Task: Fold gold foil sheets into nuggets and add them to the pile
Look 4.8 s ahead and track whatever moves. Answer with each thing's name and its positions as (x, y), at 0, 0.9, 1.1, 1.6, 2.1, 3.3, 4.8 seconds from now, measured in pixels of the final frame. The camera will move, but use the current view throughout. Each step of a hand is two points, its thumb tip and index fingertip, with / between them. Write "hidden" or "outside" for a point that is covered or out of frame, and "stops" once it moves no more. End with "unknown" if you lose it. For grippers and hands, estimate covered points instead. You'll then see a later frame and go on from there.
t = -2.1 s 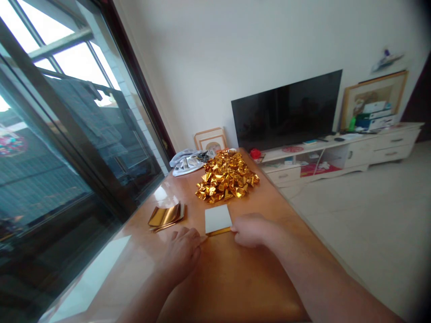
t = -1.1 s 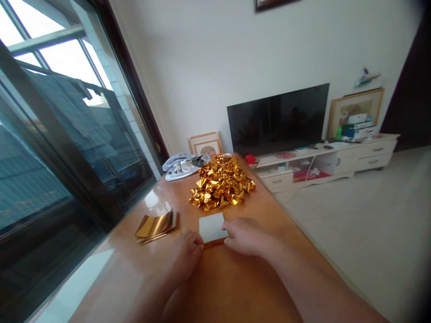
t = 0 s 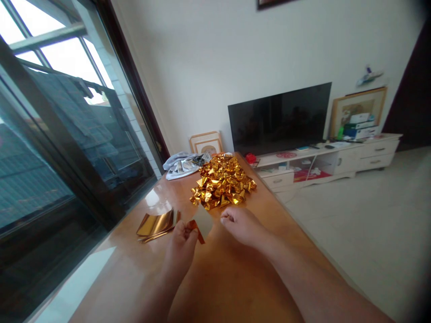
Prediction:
gold foil sheet with white back: (201, 223) (211, 229) stops
left hand: (198, 230)/(198, 229) (209, 248)/(214, 248) (203, 245)/(207, 247) (200, 243)/(203, 245) (201, 243)/(202, 244) (207, 249)/(213, 250) (210, 251)/(215, 251)
right hand: (224, 221)/(225, 226) (226, 242)/(224, 244) (226, 240)/(226, 246) (227, 238)/(225, 237) (227, 238)/(226, 237) (226, 239)/(224, 239) (235, 248)/(231, 245)

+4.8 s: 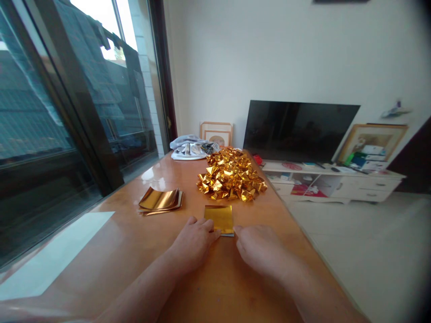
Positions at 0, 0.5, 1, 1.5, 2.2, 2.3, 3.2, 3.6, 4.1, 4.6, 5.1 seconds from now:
gold foil sheet with white back: (219, 221) (219, 220) (220, 220) (221, 220) (222, 218) (222, 217) (222, 219) (220, 218) (223, 217) (217, 210) (216, 210)
left hand: (216, 239)/(220, 240) (221, 244)/(226, 235) (216, 246)/(214, 242) (205, 242)/(206, 240) (223, 248)/(225, 234) (221, 248)/(223, 234) (220, 251)/(224, 234) (218, 244)/(224, 234) (214, 237)/(219, 224) (214, 220)/(212, 225) (211, 216)/(210, 217)
right hand: (242, 243)/(236, 239) (240, 250)/(230, 237) (240, 251)/(231, 239) (241, 253)/(232, 241) (240, 253)/(236, 246) (240, 253)/(235, 245) (243, 236)/(241, 238) (233, 230)/(234, 230) (233, 230)/(231, 232) (229, 220)/(230, 224) (227, 222)/(227, 224)

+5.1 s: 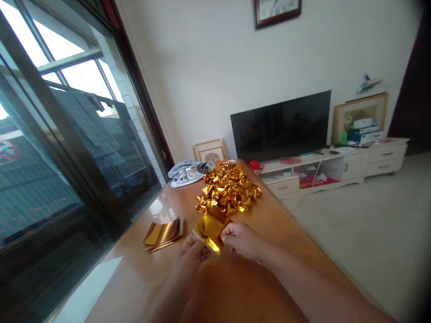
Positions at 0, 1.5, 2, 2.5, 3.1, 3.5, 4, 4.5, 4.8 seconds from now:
gold foil sheet with white back: (211, 231) (219, 242) stops
left hand: (207, 239)/(207, 240) (211, 259)/(214, 257) (207, 257)/(208, 261) (207, 254)/(204, 263) (206, 246)/(203, 259) (207, 246)/(204, 257) (208, 247)/(205, 253) (208, 248)/(205, 252) (208, 249)/(208, 248)
right hand: (224, 241)/(224, 242) (232, 253)/(231, 256) (231, 252)/(231, 252) (230, 248)/(232, 252) (232, 245)/(236, 250) stops

